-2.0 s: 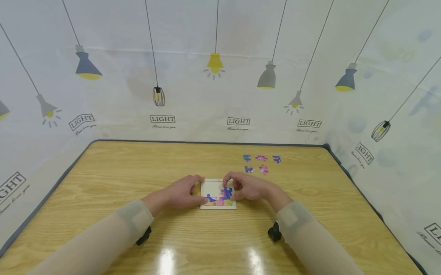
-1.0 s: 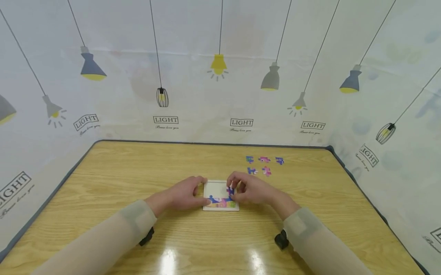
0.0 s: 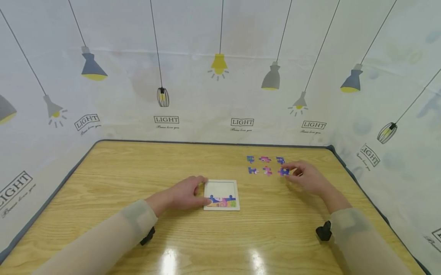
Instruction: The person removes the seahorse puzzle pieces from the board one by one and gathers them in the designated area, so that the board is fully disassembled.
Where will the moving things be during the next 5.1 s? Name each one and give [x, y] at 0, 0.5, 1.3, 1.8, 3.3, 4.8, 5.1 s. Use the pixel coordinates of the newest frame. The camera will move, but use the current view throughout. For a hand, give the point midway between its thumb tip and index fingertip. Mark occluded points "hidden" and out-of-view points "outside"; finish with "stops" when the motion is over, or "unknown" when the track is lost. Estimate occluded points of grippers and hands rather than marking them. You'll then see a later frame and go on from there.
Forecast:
right hand: [279, 170] [282, 170] [282, 169] [282, 170] [282, 169] [218, 195] [215, 198]

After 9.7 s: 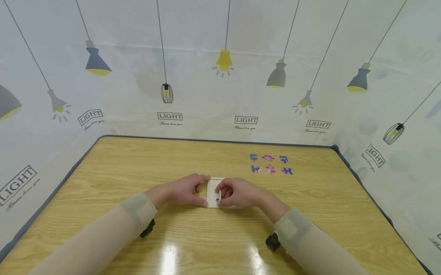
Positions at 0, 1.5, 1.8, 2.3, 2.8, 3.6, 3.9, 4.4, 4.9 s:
blue and peach puzzle piece: [220, 196] [220, 196] [220, 195] [226, 190] [242, 183] [260, 184] [258, 184] stops
right hand: [218, 196] [219, 196] [220, 195] [223, 190] [239, 182] [257, 183] stops

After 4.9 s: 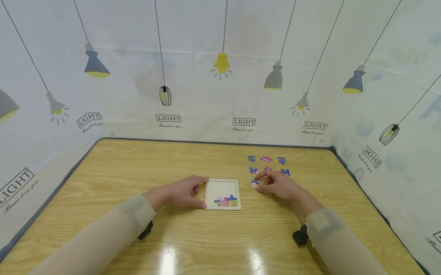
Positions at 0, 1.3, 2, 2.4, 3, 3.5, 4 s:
right hand: [254, 181] [241, 192] [225, 197] stops

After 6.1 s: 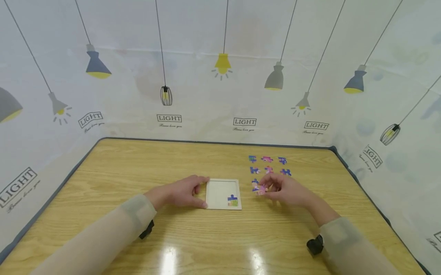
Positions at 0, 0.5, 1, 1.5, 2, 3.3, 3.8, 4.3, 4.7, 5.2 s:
pink puzzle piece with blue tab: [261, 189] [274, 186] stops
right hand: [260, 188] [273, 184] [273, 182] [273, 182] [273, 182] [274, 192] [248, 199] [235, 196] stops

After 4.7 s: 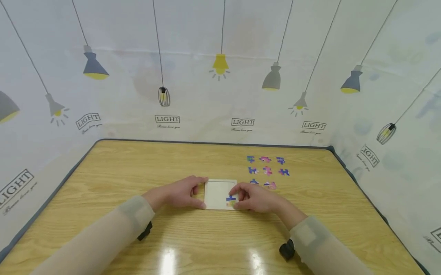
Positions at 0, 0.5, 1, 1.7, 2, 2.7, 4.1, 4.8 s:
blue and yellow-green puzzle piece: [231, 201] [231, 201] [231, 200] [232, 201] [242, 185] [288, 175] [288, 184] [288, 184]
right hand: [232, 197] [232, 197] [233, 196] [232, 196] [242, 186] [284, 173] [286, 183] [287, 183]

